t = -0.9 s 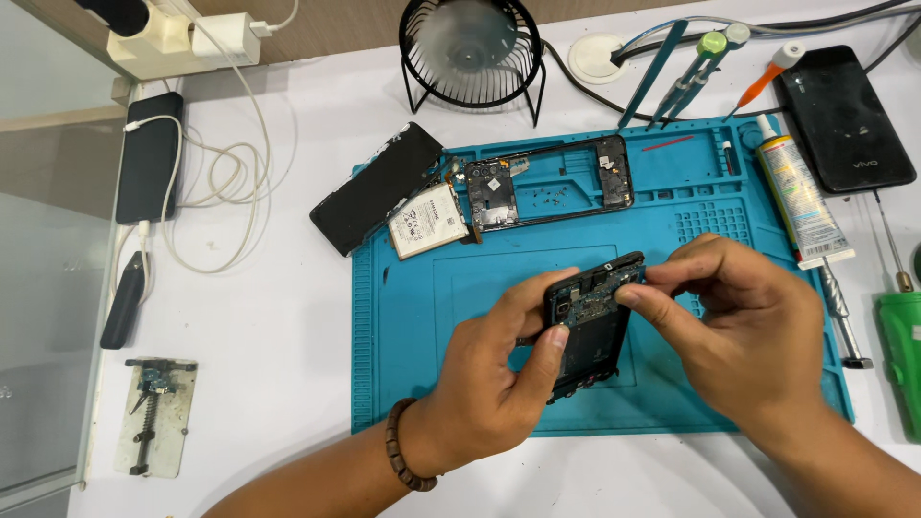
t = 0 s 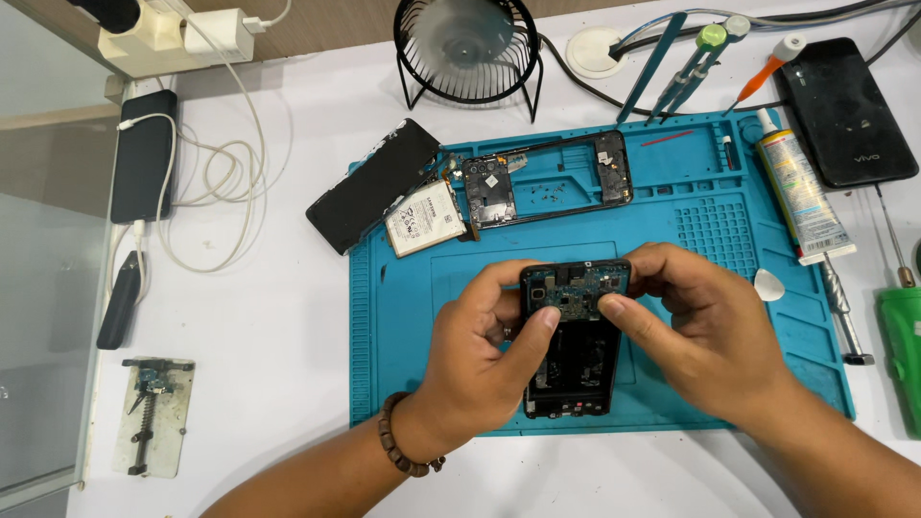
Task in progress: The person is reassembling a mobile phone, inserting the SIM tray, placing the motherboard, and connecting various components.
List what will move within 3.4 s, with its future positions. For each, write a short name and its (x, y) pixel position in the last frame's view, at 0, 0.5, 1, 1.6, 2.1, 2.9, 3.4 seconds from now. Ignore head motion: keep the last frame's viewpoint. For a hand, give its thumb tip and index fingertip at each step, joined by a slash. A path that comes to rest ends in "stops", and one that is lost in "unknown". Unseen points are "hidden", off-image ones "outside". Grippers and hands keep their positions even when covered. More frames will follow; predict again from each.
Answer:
opened black phone chassis with blue motherboard: (573, 340) (571, 341) (568, 347) (556, 366) (544, 331) (552, 294) (553, 294)
left hand: (556, 320)/(556, 284) (553, 319)/(559, 285) (553, 320)/(555, 300) (552, 318)/(545, 326) (513, 283)/(509, 296) (497, 272)/(499, 247) (500, 272)/(503, 257)
right hand: (611, 308)/(617, 303) (606, 309)/(609, 302) (597, 309)/(608, 313) (581, 330)/(591, 338) (563, 353)/(577, 252) (557, 354)/(559, 264) (559, 352)/(562, 264)

